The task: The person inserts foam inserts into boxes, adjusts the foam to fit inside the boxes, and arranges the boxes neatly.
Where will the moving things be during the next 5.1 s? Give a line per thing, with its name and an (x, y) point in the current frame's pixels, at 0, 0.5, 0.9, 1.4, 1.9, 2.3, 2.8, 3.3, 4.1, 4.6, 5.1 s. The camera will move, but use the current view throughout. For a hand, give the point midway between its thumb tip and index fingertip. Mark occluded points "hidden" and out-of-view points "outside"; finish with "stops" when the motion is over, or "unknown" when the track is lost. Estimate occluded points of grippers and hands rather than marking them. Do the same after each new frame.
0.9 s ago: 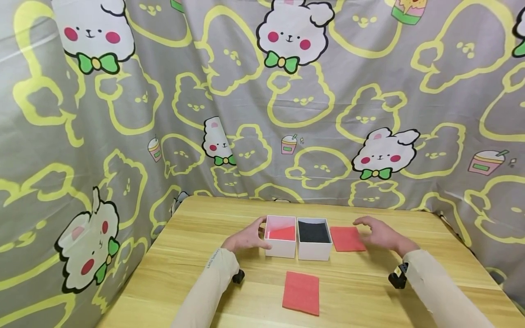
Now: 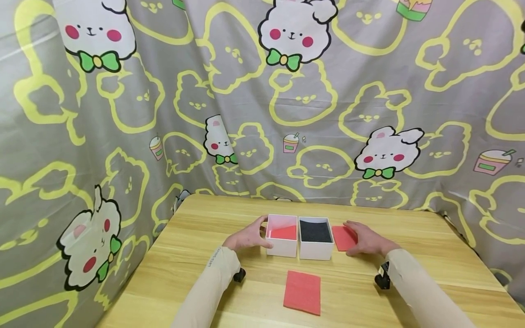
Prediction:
red foam insert: (345, 238) (346, 238) (349, 240) (350, 233) (348, 221) (332, 216) (314, 216) (301, 218) (287, 222) (281, 224) (279, 225)
right hand: (346, 240) (346, 241) (349, 242) (352, 236) (348, 222) (332, 216) (312, 216) (299, 219) (286, 222) (280, 224) (277, 226)

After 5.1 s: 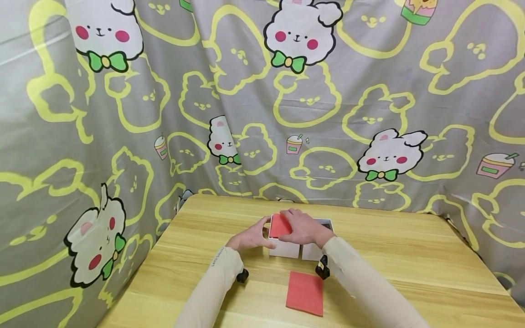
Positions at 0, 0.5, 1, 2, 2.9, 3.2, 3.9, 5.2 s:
right hand: (280, 227) (279, 228) (280, 229) (278, 230) (284, 233) (288, 233) (295, 233) (289, 234)

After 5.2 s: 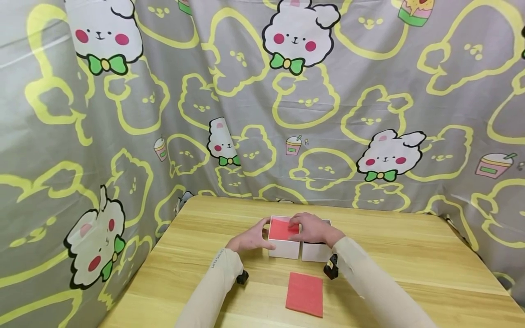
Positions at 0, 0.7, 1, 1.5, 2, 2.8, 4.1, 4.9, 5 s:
right hand: (289, 235) (283, 235) (281, 235) (279, 236) (290, 236) (298, 233) (304, 294) stops

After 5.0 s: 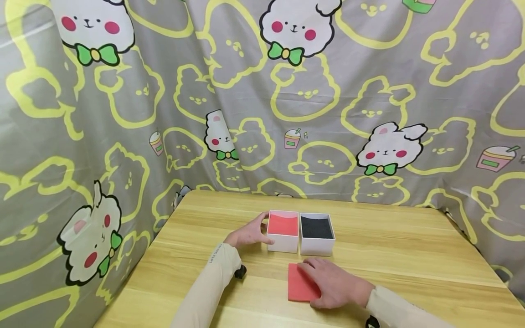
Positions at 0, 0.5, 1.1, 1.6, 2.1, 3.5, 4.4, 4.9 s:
red foam insert: (303, 282) (303, 273) (299, 254) (294, 231) (292, 221) (282, 222) stops
right hand: (304, 286) (304, 276) (300, 256) (296, 234) (295, 224) (283, 224) stops

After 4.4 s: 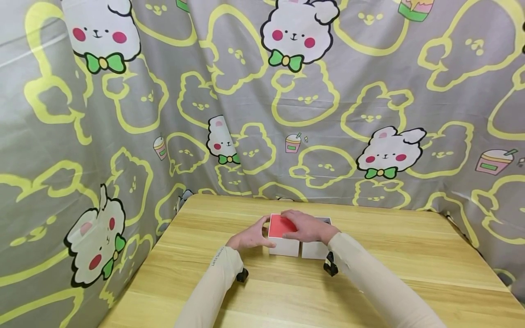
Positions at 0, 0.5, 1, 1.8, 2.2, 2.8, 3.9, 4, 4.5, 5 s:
right hand: (282, 227) (281, 229) (282, 229) (287, 229) (294, 231) (297, 232) (294, 234) (294, 234) (283, 231) (278, 231)

